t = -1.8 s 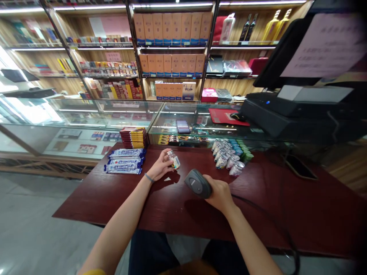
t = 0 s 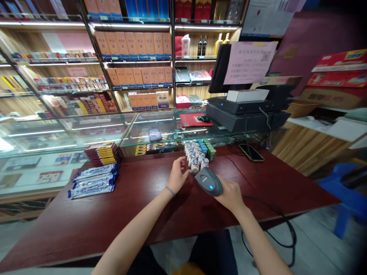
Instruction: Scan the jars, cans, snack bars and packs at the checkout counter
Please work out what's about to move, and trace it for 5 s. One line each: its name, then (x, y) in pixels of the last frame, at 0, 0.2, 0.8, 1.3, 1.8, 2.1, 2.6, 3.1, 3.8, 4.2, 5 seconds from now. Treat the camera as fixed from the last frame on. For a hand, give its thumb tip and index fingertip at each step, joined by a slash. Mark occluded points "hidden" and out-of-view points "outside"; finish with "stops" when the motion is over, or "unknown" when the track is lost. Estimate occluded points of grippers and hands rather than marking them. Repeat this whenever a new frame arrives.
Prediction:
gray handheld barcode scanner: (209, 182) (197, 181) (162, 171) (159, 172) (159, 173) (164, 171) (158, 177) (159, 177) (170, 163) (195, 149) (206, 149)
maroon and yellow flat pack: (101, 146) (101, 146) (101, 146) (101, 146) (103, 149) (110, 147) (131, 163) (131, 162) (140, 157) (167, 158) (176, 152)
left hand: (189, 171)/(184, 159) (166, 166)/(163, 158) (109, 171)/(104, 166) (102, 163)/(101, 156) (103, 155)/(108, 148) (107, 154)/(105, 148) (131, 165)/(127, 162) (131, 165)/(127, 162) (139, 161)/(137, 159) (169, 163)/(167, 162) (177, 158)/(177, 154)
right hand: (215, 187)/(211, 177) (202, 184)/(199, 176) (166, 176)/(163, 170) (162, 176)/(160, 172) (163, 177)/(160, 172) (166, 175)/(164, 167) (162, 181)/(160, 167) (163, 182)/(161, 172) (170, 169)/(173, 163) (191, 156)/(196, 149) (200, 154)/(204, 149)

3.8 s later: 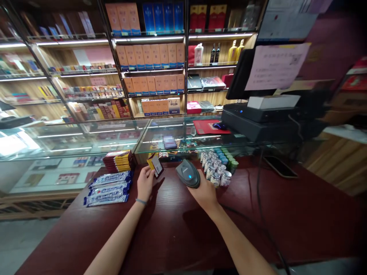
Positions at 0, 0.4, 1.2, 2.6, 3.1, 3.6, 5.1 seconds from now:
gray handheld barcode scanner: (189, 174) (217, 161) (230, 161) (180, 181) (179, 183) (176, 187) (238, 159)
maroon and yellow flat pack: (155, 165) (183, 168) (193, 161) (187, 164) (187, 164) (187, 164) hidden
maroon and yellow flat pack: (117, 154) (117, 154) (117, 154) (127, 155) (150, 171) (150, 170) (190, 161)
left hand: (155, 170)/(152, 167) (185, 173)/(183, 172) (194, 168)/(194, 163) (121, 162)/(123, 156) (149, 173)/(147, 172) (149, 174)/(146, 172) (194, 166)/(194, 165)
right hand: (188, 181)/(192, 175) (213, 168)/(218, 160) (224, 167)/(227, 160) (181, 188)/(181, 178) (181, 190)/(182, 178) (180, 194)/(180, 185) (229, 164)/(235, 156)

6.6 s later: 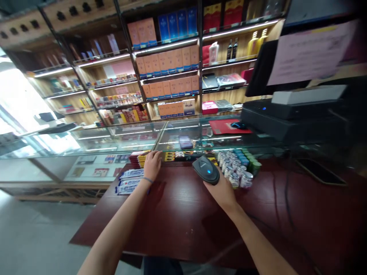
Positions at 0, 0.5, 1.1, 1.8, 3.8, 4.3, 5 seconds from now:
gray handheld barcode scanner: (206, 170) (197, 176) (200, 176) (193, 185) hidden (250, 162) (204, 173)
maroon and yellow flat pack: (139, 154) (143, 155) (160, 156) (168, 168) (209, 159) stops
left hand: (160, 158)/(162, 152) (143, 162)/(146, 154) (155, 160)/(154, 160) (167, 171)/(164, 168) (211, 165)/(214, 164) (202, 169)/(208, 162) (146, 163)/(147, 153)
right hand: (206, 178)/(209, 168) (197, 183)/(199, 177) (199, 183)/(202, 174) (198, 192)/(198, 186) unknown

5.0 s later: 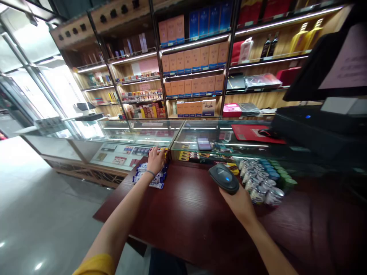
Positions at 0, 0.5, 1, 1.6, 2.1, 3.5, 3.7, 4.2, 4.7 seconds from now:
gray handheld barcode scanner: (224, 179) (219, 181) (219, 181) (222, 181) (215, 187) hidden (279, 175) (271, 175) (263, 175)
maroon and yellow flat pack: (162, 151) (162, 151) (162, 151) (167, 148) (187, 166) (229, 164) stops
left hand: (163, 159)/(165, 149) (160, 159)/(164, 154) (161, 155)/(167, 151) (165, 151)/(165, 148) (186, 168)/(183, 168) (222, 169)/(226, 166) (227, 171)/(232, 169) (229, 171)/(234, 169) (210, 164)/(213, 159)
right hand: (221, 187)/(223, 178) (216, 188)/(219, 178) (217, 189)/(219, 178) (219, 189)/(222, 177) (218, 195)/(219, 180) unknown

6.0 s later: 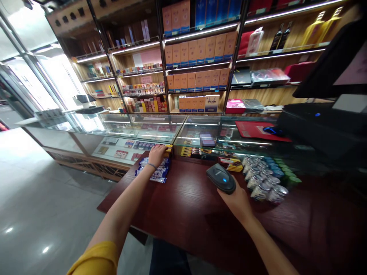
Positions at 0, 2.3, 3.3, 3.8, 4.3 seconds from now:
gray handheld barcode scanner: (221, 179) (280, 173) (284, 173) (247, 177) (218, 180)
maroon and yellow flat pack: (165, 147) (239, 161) (241, 158) (230, 160) (230, 160)
left hand: (165, 151)/(169, 148) (224, 165)/(227, 162) (229, 165)/(236, 162) (184, 155)/(187, 149) (165, 156)/(170, 148)
right hand: (219, 186)/(222, 178) (269, 176)/(271, 172) (273, 176)/(278, 172) unknown

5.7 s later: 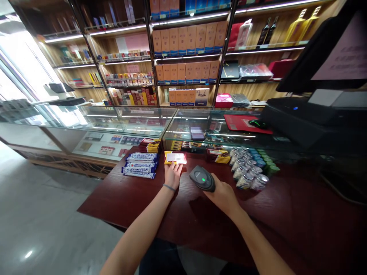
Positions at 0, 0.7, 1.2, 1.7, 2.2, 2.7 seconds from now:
gray handheld barcode scanner: (202, 180) (227, 166) (249, 165) (275, 164) (267, 162) (231, 165)
maroon and yellow flat pack: (175, 158) (185, 151) (225, 151) (227, 150) (227, 149) hidden
left hand: (174, 161)/(171, 158) (186, 155)/(182, 151) (216, 159)/(216, 153) (224, 158)/(226, 154) (219, 157)/(220, 150) (169, 149)/(170, 143)
right hand: (205, 187)/(207, 180) (225, 173)/(228, 164) unknown

